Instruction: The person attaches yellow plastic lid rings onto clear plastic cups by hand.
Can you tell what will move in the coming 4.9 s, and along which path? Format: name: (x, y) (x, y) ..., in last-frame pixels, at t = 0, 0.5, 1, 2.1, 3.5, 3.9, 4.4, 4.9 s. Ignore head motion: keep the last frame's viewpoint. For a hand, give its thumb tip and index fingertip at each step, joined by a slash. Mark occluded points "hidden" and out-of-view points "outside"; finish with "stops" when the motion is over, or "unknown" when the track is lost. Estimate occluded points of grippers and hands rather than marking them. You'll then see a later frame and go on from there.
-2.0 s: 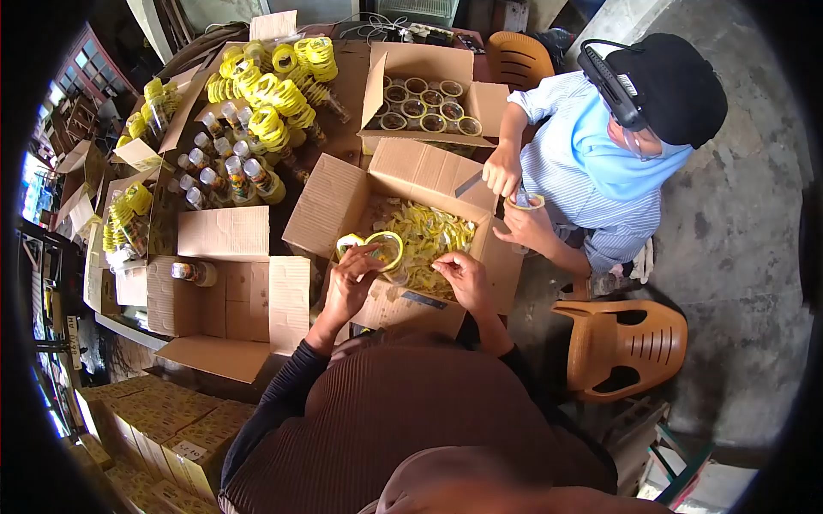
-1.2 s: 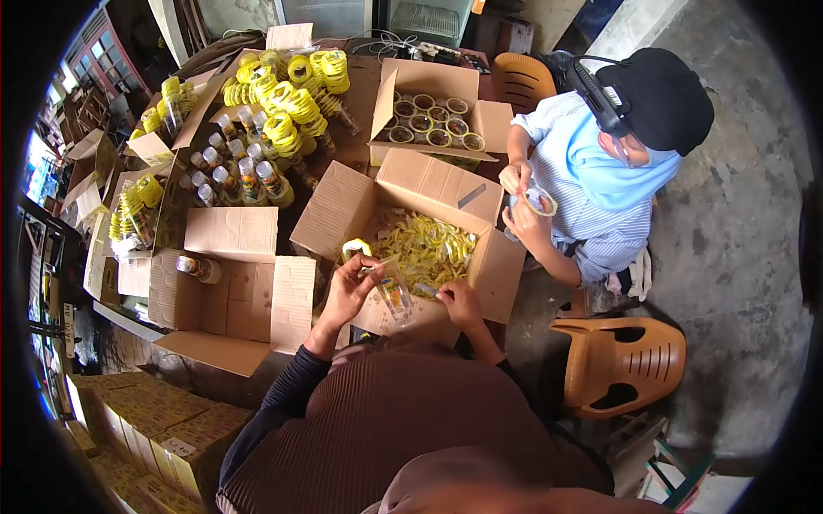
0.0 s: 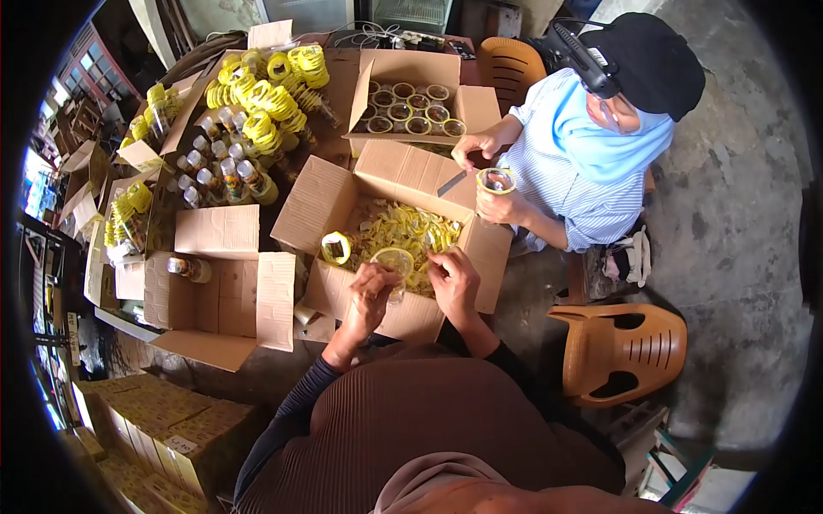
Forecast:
clear printed plastic cup: (392, 271) (380, 270) (365, 269) (357, 263) (377, 260) (373, 260) (367, 257) (379, 263)
gray metal cutter blade: (428, 247) (395, 263) (381, 268) (381, 267) (398, 304) stops
left hand: (394, 281)/(397, 275) (382, 278)/(385, 271) (364, 277)/(367, 271) (361, 274)/(360, 262) (366, 278)/(375, 272) (368, 278)/(377, 267) (363, 272)/(369, 266) (366, 282)/(378, 275)
right hand: (432, 260)/(433, 255) (411, 279)/(410, 272) (400, 277)/(399, 272) (394, 273)/(395, 265) (398, 263)/(399, 265) (392, 270)/(396, 270) (404, 264)/(405, 260) (399, 274)/(397, 273)

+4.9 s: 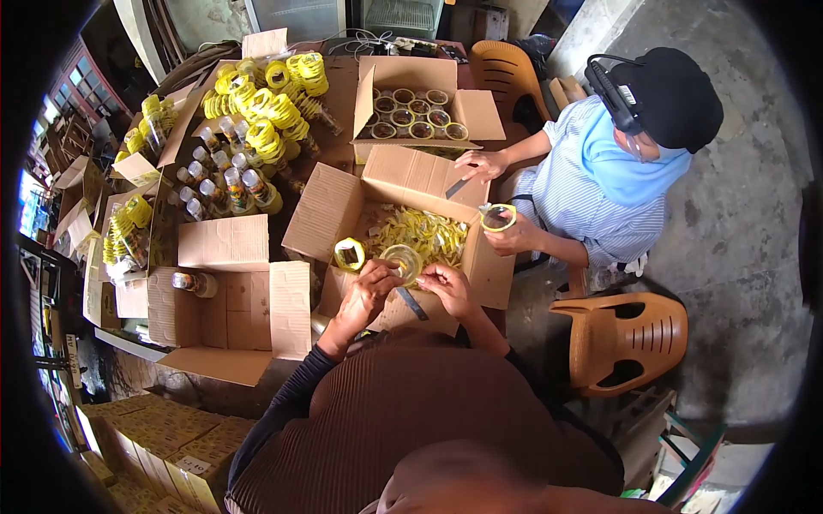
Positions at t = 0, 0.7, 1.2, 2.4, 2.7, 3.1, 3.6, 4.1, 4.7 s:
clear printed plastic cup: (400, 266) (419, 273) (418, 288) (392, 278) (393, 277) (397, 270) (393, 297) (412, 290) (400, 326)
left hand: (390, 285)/(402, 277) (409, 297)/(423, 290) (424, 314)/(416, 260) (405, 280)/(401, 254) (407, 272)/(402, 252) (409, 281)/(386, 252) (397, 290)/(407, 275) (386, 296)/(394, 281) (389, 347)/(375, 325)
right hand: (420, 276)/(417, 275) (436, 265)/(444, 247) (426, 267)/(426, 261) (436, 260)/(432, 252) (426, 260)/(425, 246) (412, 276)/(415, 268) (431, 278)/(430, 265) (440, 287)/(442, 283) (437, 328)/(438, 323)

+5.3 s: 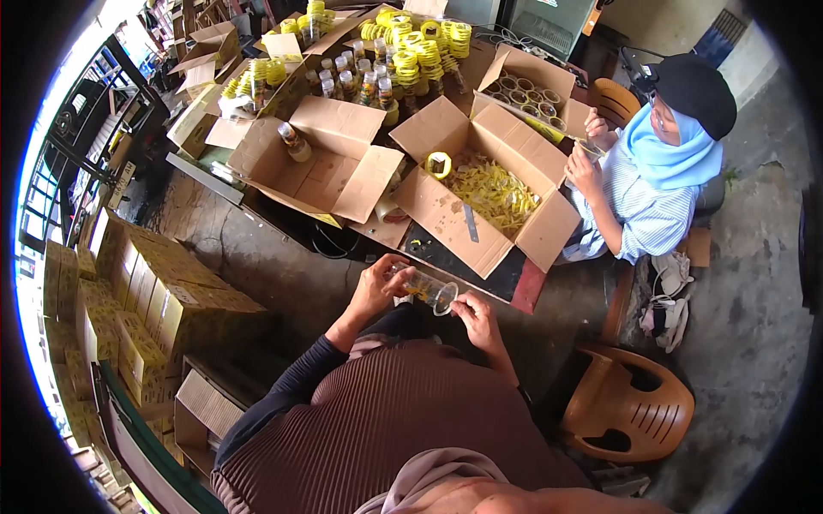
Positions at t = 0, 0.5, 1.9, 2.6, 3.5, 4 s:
clear printed plastic cup: (426, 289) (376, 223) (291, 135) stops
left hand: (411, 267)/(407, 261) (350, 201)/(354, 199) (298, 127)/(284, 105) (403, 122)/(413, 116) (409, 124)/(408, 119) (449, 176)/(444, 164)
right hand: (453, 300)/(455, 302) (431, 256)/(427, 261) (406, 230)/(409, 225) (463, 248)/(465, 246) (479, 256)/(480, 256) (491, 243)/(492, 243)

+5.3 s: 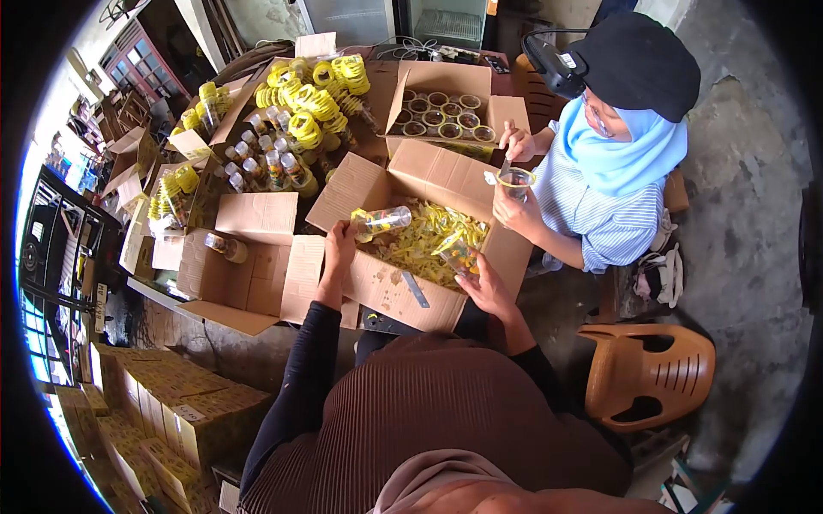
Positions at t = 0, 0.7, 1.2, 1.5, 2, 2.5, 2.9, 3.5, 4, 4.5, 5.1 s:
clear cup with yellow rim: (457, 254) (434, 261) (425, 285) (421, 296) (421, 281) (410, 270) (415, 283) (415, 282) (419, 274) (414, 276) (399, 277)
left hand: (353, 221)/(352, 222) (437, 279)/(430, 242) (428, 303)/(420, 274) (424, 319)/(417, 292) (428, 289)/(414, 270) (417, 280)/(398, 249) (425, 299)/(409, 266) (421, 296)/(408, 267) (428, 293)/(413, 260) (421, 290)/(412, 264) (408, 292)/(394, 263)
right hand: (457, 278)/(470, 249) (451, 265)/(454, 250) (442, 271)/(445, 264) (433, 282)/(437, 277) (430, 248)/(437, 255) (450, 245)/(451, 241) (420, 268)/(425, 257) (416, 267)/(421, 259) (423, 245)/(428, 244) (416, 244)/(420, 242) (440, 238)/(441, 240)

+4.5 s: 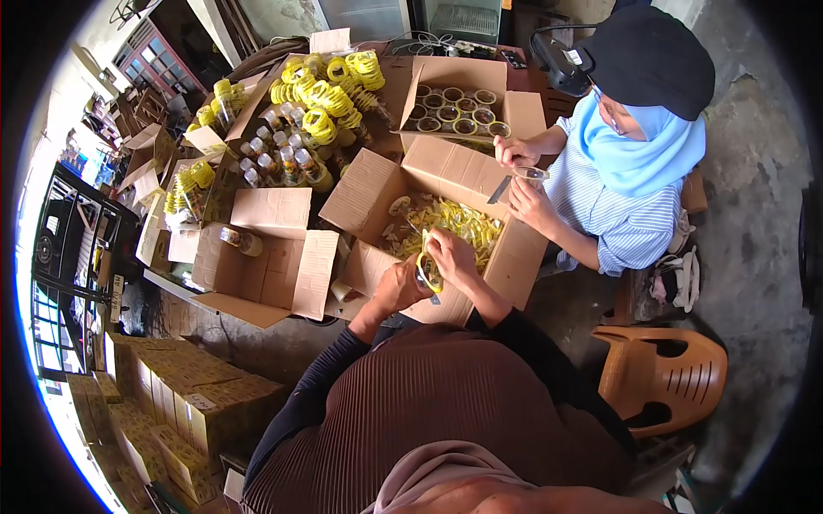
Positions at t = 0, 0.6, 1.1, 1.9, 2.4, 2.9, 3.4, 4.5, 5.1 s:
clear cup with yellow rim: (424, 274) (408, 275) (413, 279) (421, 280) (415, 282) (412, 278) (408, 279) (414, 281) (417, 270)
left hand: (430, 288)/(423, 261) (417, 290)/(403, 261) (421, 297)/(411, 255) (427, 293)/(416, 270) (424, 291)/(407, 269) (424, 285)/(403, 257) (419, 294)/(412, 270) (422, 306)/(424, 273) (430, 277)/(415, 262)
right hand: (426, 242)/(430, 240) (452, 235)/(453, 238) (413, 270)/(420, 254) (424, 251)/(430, 255) (452, 232)/(455, 232) (413, 265)/(421, 253) (413, 266)/(417, 258) (416, 267)/(424, 257) (417, 253)/(422, 250)

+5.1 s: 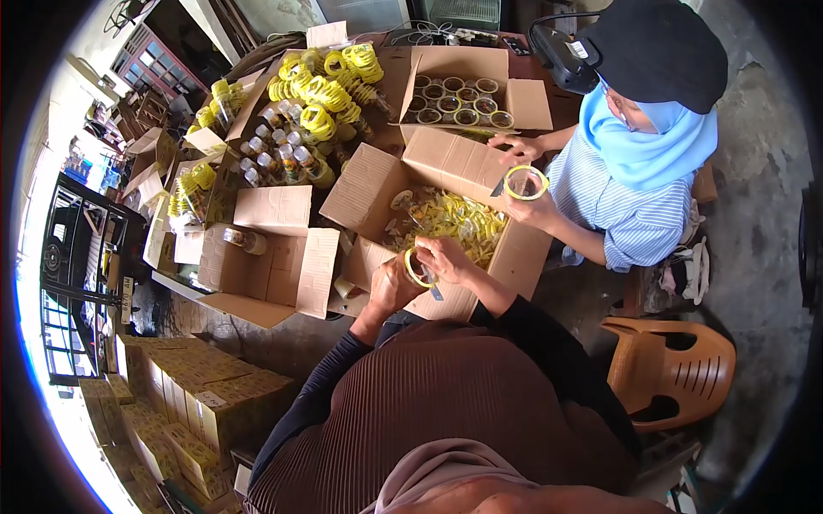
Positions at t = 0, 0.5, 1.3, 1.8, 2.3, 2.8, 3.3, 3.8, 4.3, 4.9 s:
clear cup with yellow rim: (417, 269) (402, 273) (391, 276) (395, 309) (401, 296) (407, 284) (415, 281) (421, 292) (417, 269) (405, 293)
left hand: (430, 275)/(415, 260) (413, 271)/(400, 257) (409, 286)/(400, 264) (408, 294)/(399, 278) (408, 296)/(405, 290) (408, 299)/(409, 295) (424, 303)/(397, 255) (434, 311)/(413, 267) (416, 293)/(403, 258) (403, 274)/(403, 265)
right hand: (417, 251)/(422, 248) (453, 227)/(460, 231) (422, 278)/(415, 272) (420, 291)/(418, 286) (424, 284)/(424, 280) (459, 248)/(458, 236) (431, 271)/(433, 265) (433, 275)/(440, 269) (440, 263)/(438, 263) (426, 271)/(424, 264)

